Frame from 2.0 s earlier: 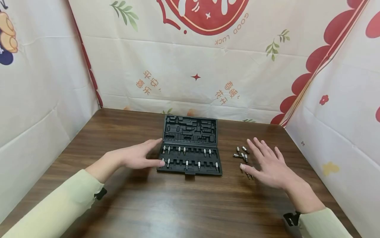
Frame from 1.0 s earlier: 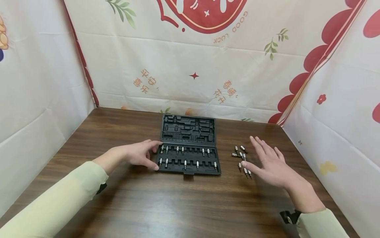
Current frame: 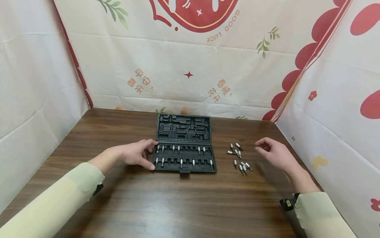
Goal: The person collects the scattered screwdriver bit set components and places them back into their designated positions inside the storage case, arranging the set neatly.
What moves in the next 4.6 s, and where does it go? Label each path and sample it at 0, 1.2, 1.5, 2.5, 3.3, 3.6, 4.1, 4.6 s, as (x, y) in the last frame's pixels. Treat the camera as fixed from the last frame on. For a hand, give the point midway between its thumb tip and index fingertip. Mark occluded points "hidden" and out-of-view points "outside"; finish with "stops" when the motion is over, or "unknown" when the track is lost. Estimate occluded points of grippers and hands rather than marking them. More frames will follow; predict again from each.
silver socket bit with black tip: (239, 146) (239, 146) (238, 146) (240, 142) (230, 132) (228, 133) (223, 133) (214, 131)
right hand: (261, 147) (246, 144) (243, 144) (247, 141) (235, 131) (235, 132) (230, 133) (220, 129)

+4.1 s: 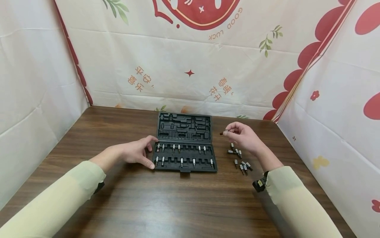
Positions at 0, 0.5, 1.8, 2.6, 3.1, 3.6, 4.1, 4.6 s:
silver socket bit with black tip: (224, 132) (215, 131) (190, 126) (176, 136) (170, 145) stops
right hand: (231, 133) (221, 128) (196, 125) (181, 135) (175, 145) stops

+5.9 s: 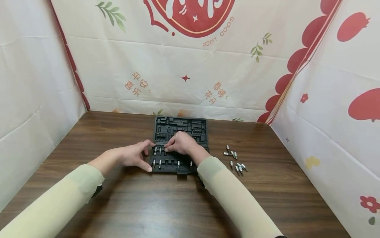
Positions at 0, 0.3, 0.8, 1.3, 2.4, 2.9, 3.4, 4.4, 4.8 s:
right hand: (171, 149) (171, 150) (171, 150) (171, 150) (171, 150) (171, 149) (172, 148) (183, 153) (195, 150)

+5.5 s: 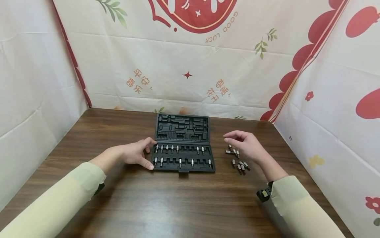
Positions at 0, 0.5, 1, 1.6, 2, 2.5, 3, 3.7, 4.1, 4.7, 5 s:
silver socket bit with black tip: (238, 153) (238, 153) (238, 153) (239, 154) (239, 154) (241, 154) (243, 145) (242, 138) (237, 137) (227, 131) (220, 129)
right hand: (230, 139) (239, 140) (243, 151) (245, 154) (245, 154) (247, 154) (248, 144) (247, 139) (242, 137) (232, 131) (225, 129)

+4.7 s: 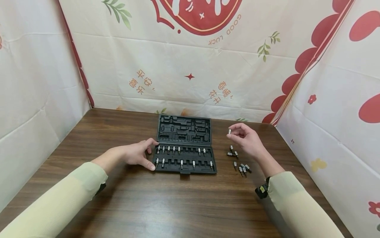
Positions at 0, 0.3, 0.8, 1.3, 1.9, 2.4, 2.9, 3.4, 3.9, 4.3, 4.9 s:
silver socket bit with black tip: (229, 133) (222, 131) (210, 130) (197, 133) (188, 141) (186, 147) (185, 150) stops
right hand: (234, 132) (227, 131) (216, 129) (203, 133) (194, 140) (192, 147) (190, 149) stops

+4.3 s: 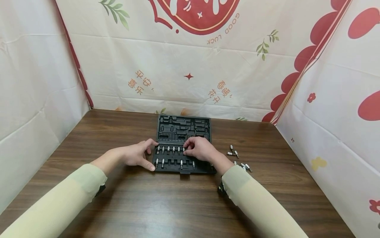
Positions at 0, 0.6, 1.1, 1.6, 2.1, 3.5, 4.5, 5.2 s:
silver socket bit with black tip: (236, 153) (236, 153) (236, 153) (236, 153) hidden (239, 154) (242, 145) (233, 137)
right hand: (190, 151) (190, 151) (190, 150) (198, 143) (223, 140) (245, 154) (248, 146) (238, 139)

